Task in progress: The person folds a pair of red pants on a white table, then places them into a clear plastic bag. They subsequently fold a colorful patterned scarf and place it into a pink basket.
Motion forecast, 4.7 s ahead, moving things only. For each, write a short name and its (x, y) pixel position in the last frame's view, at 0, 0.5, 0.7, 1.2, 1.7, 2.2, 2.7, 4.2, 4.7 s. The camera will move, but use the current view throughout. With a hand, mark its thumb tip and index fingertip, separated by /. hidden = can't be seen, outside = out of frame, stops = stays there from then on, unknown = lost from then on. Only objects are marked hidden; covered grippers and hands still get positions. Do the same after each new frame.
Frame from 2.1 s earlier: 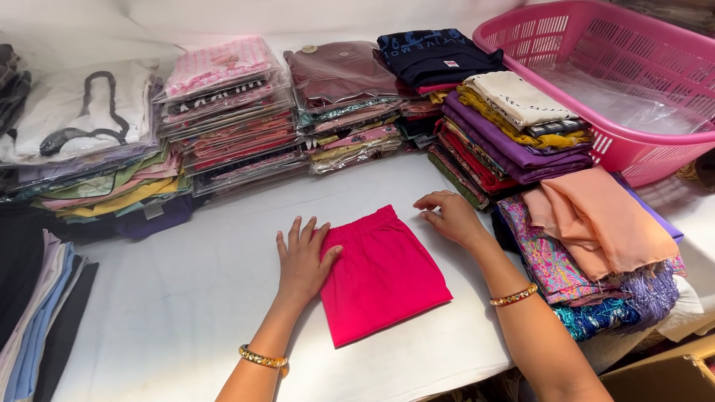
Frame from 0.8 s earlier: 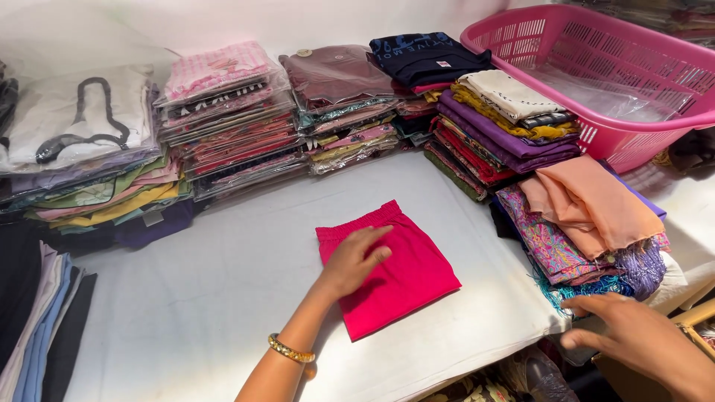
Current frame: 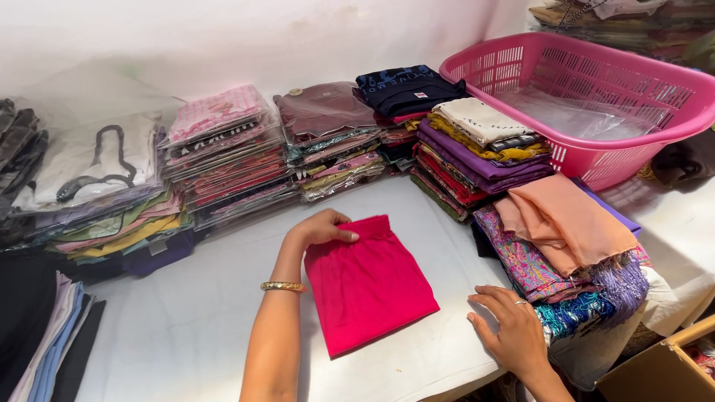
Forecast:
red pants: (369, 286) (366, 294) (355, 303) (355, 303) (355, 303) (355, 303) (355, 303) (355, 277) (346, 250)
left hand: (356, 240)/(350, 238) (373, 342)/(364, 317) (356, 300)/(353, 287) (388, 298)/(385, 259) (393, 306)/(386, 262) (393, 309)/(386, 265) (398, 313)/(392, 269) (326, 284)/(325, 249) (326, 275)/(319, 245)
right hand: (471, 316)/(472, 297) (472, 315)/(472, 299) (472, 314)/(472, 300) (471, 317)/(472, 307) (474, 337)/(468, 320) (491, 337)/(486, 319) outside (377, 260)/(366, 217) (370, 249)/(363, 213)

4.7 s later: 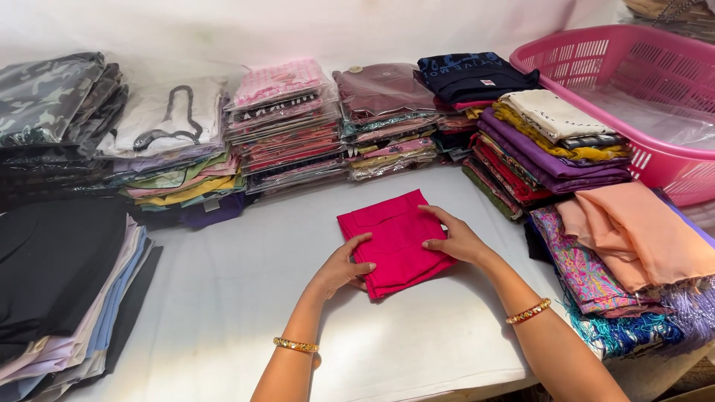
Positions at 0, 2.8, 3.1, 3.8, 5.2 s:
clear plastic bag: hidden (678, 79) (636, 68) (392, 255) (272, 300)
right hand: (422, 246)/(419, 207) outside (693, 89)/(689, 73) (348, 363)/(353, 308) (430, 242)/(445, 213)

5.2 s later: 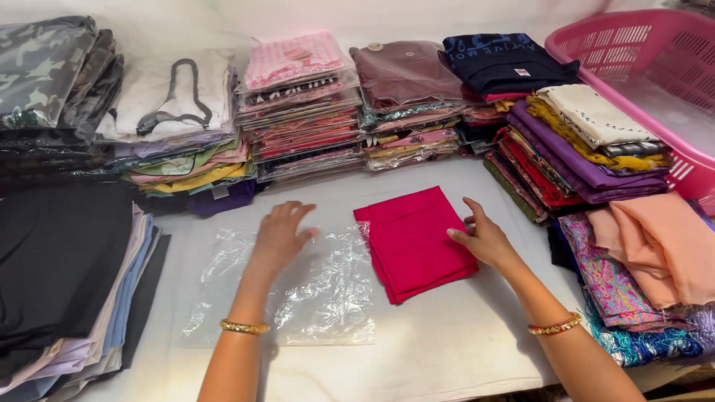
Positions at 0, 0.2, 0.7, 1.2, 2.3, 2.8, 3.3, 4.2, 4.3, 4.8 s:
red pants: (416, 243) (415, 243) (445, 200) (443, 238) (419, 225) (404, 251) (402, 272) (395, 272) (387, 272) (344, 253)
clear plastic bag: (285, 287) (285, 287) (285, 287) (285, 287) (285, 287) (276, 285) (297, 278) (344, 261) (344, 262) (327, 249)
left hand: (317, 231)/(313, 206) (374, 266)/(369, 232) (378, 272)/(371, 233) (375, 273)/(369, 239) (369, 263)/(363, 240) (349, 259)/(351, 238) (374, 266)/(391, 242) (387, 307)/(392, 260) (388, 354)/(408, 287) (400, 330)/(418, 295)
right hand: (448, 233)/(465, 200) (439, 239)/(454, 208) (464, 192)/(454, 146) (480, 227)/(467, 188) (456, 257)/(440, 228) (454, 268)/(425, 241) (453, 277)/(418, 258) (429, 351)/(408, 300) (429, 353)/(406, 305) (383, 323)/(364, 291)

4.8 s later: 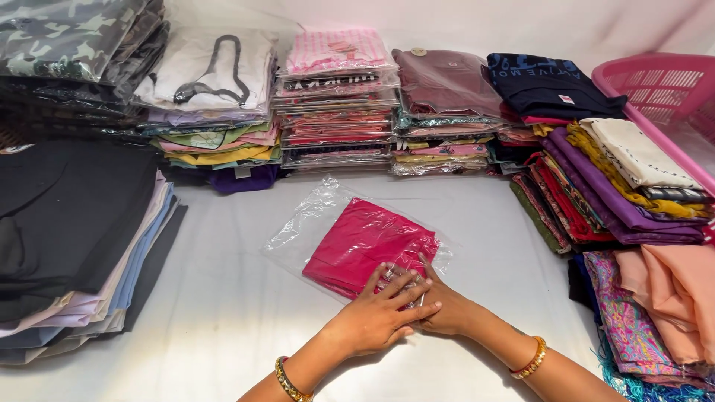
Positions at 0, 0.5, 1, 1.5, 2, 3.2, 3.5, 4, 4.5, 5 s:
red pants: (370, 250) (329, 228) (325, 225) (343, 226) (378, 222) (400, 242) stops
clear plastic bag: (355, 243) (350, 234) (347, 246) (367, 243) (392, 257) (402, 246) stops
left hand: (416, 336)/(441, 304) (407, 315)/(428, 290) (380, 324)/(382, 253) (366, 297)/(380, 271) (333, 299)/(363, 268) (403, 296)/(414, 276) (409, 298)/(409, 260) (409, 300)/(407, 259) (414, 247)/(410, 224) (420, 249)/(412, 214)
right hand: (398, 327)/(381, 292) (345, 296)/(331, 259) (421, 271)/(412, 246) (448, 252)/(442, 228) (456, 280)/(430, 249) (447, 272)/(449, 251) (419, 285)/(409, 252) (410, 310)/(408, 246) (407, 303)/(410, 253) (407, 304)/(409, 256)

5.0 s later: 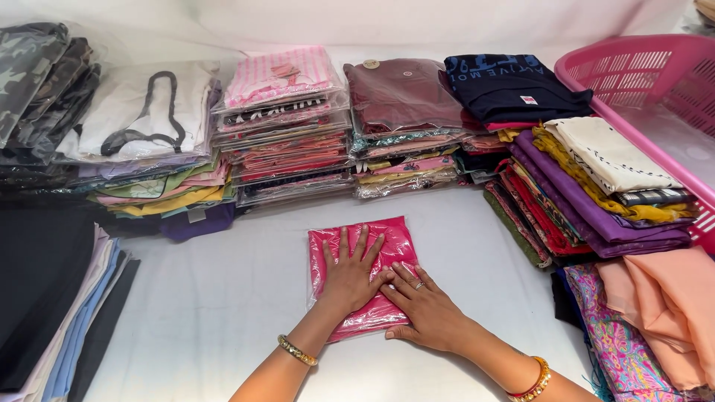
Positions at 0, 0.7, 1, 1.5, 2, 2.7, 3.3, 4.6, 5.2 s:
red pants: (364, 276) (364, 276) (362, 278) (413, 268) (402, 294) (291, 64) (289, 63) (262, 79) (262, 79)
clear plastic bag: (364, 278) (364, 278) (361, 281) (413, 263) (402, 292) (291, 61) (289, 63) (264, 80) (264, 80)
left hand: (393, 273)/(382, 234) (370, 251)/(366, 232) (353, 239)/(361, 226) (364, 330)/(365, 257) (358, 251)/(367, 248) (221, 19)/(226, 27) (266, 92)/(274, 69) (391, 312)/(389, 273) (385, 311)/(385, 273)
right hand: (383, 336)/(382, 281) (393, 331)/(381, 276) (410, 314)/(389, 284) (457, 252)/(466, 232) (484, 235)/(474, 214) (432, 270)/(440, 245) (426, 271)/(427, 248) (407, 332)/(394, 304) outside

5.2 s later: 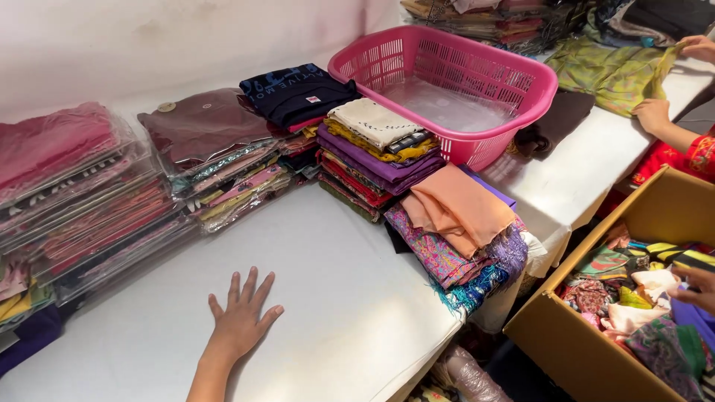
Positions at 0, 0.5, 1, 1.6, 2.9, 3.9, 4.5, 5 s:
green and orange patterned scarf: (604, 264) (604, 264) (604, 264) (604, 264) (643, 247) (622, 245) (611, 248) hidden
left hand: (284, 308)/(272, 277) (285, 310)/(274, 281) (287, 307)/(275, 277) (285, 308)/(274, 278) (283, 293)/(272, 267) (283, 288)/(277, 262) stops
right hand: (663, 292)/(663, 264) (641, 335)/(651, 295) (631, 319)/(646, 283) (596, 332)/(580, 301) (673, 210)/(669, 224) (657, 288)/(656, 268) (585, 270)/(590, 258) unknown

